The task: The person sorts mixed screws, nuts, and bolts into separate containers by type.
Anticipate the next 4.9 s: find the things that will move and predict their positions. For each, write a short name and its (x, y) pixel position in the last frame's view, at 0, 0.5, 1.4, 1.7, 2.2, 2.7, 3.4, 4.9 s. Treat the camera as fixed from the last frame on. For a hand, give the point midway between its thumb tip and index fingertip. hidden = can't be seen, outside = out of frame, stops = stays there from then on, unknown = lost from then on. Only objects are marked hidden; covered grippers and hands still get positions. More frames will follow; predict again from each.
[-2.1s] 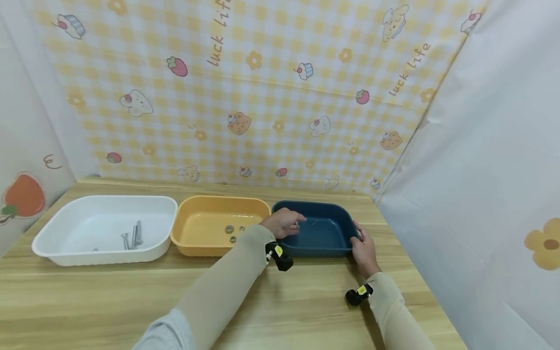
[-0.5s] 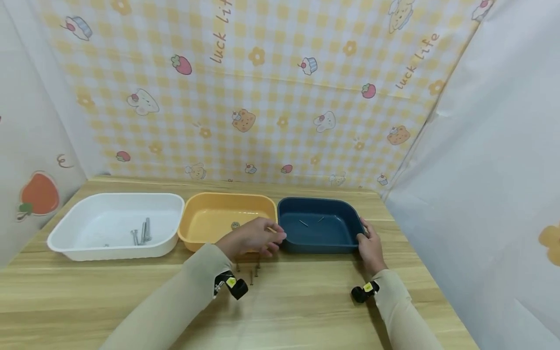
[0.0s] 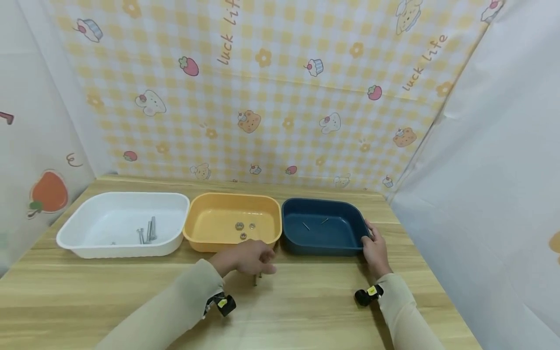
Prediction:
small dark screw: (260, 275) (266, 270) (277, 262) (285, 252) (291, 241) (306, 229) (306, 223) (324, 220)
left hand: (272, 266) (263, 275) (274, 267) (285, 253) (289, 232) (297, 218) (298, 211) (298, 234)

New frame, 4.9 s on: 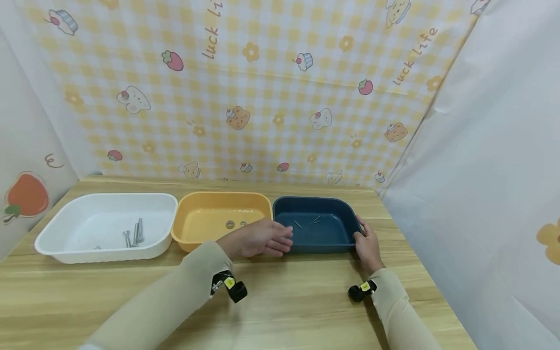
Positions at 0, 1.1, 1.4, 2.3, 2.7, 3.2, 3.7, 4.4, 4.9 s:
small dark screw: hidden (238, 280) (242, 276) (264, 249) (274, 236) hidden hidden hidden hidden
left hand: (289, 233) (232, 283) (237, 279) (262, 248) (271, 238) (283, 216) (285, 205) (302, 212) (301, 210)

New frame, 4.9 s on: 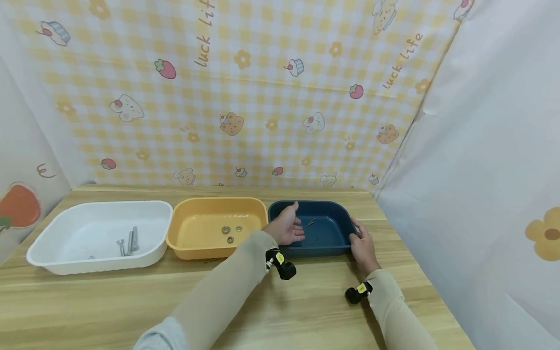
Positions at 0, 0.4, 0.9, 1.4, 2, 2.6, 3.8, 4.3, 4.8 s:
small dark screw: hidden hidden hidden hidden (242, 264) (261, 263) (291, 227) (291, 227) (294, 230)
left hand: (296, 213) (292, 211) (275, 229) (255, 268) (235, 275) (262, 261) (287, 219) (287, 214) (289, 211)

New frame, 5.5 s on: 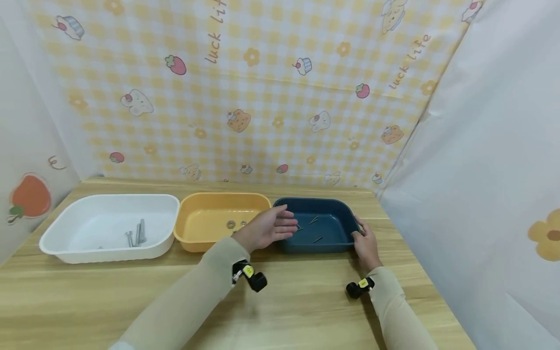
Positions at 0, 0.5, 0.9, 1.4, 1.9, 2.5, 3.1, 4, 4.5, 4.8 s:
small dark screw: hidden hidden hidden hidden hidden hidden (237, 265) (271, 243) (289, 214) (300, 208)
left hand: (287, 212) (201, 238) (169, 259) (202, 267) (207, 267) (212, 262) (231, 269) (268, 244) (287, 218) (297, 212)

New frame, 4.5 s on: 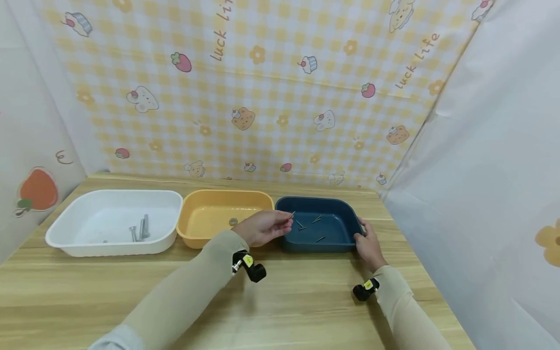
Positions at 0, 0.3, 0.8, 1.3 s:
small dark screw: (292, 214) (303, 208) (310, 215) (315, 225)
left hand: (289, 217) (300, 212) (305, 217) (299, 211)

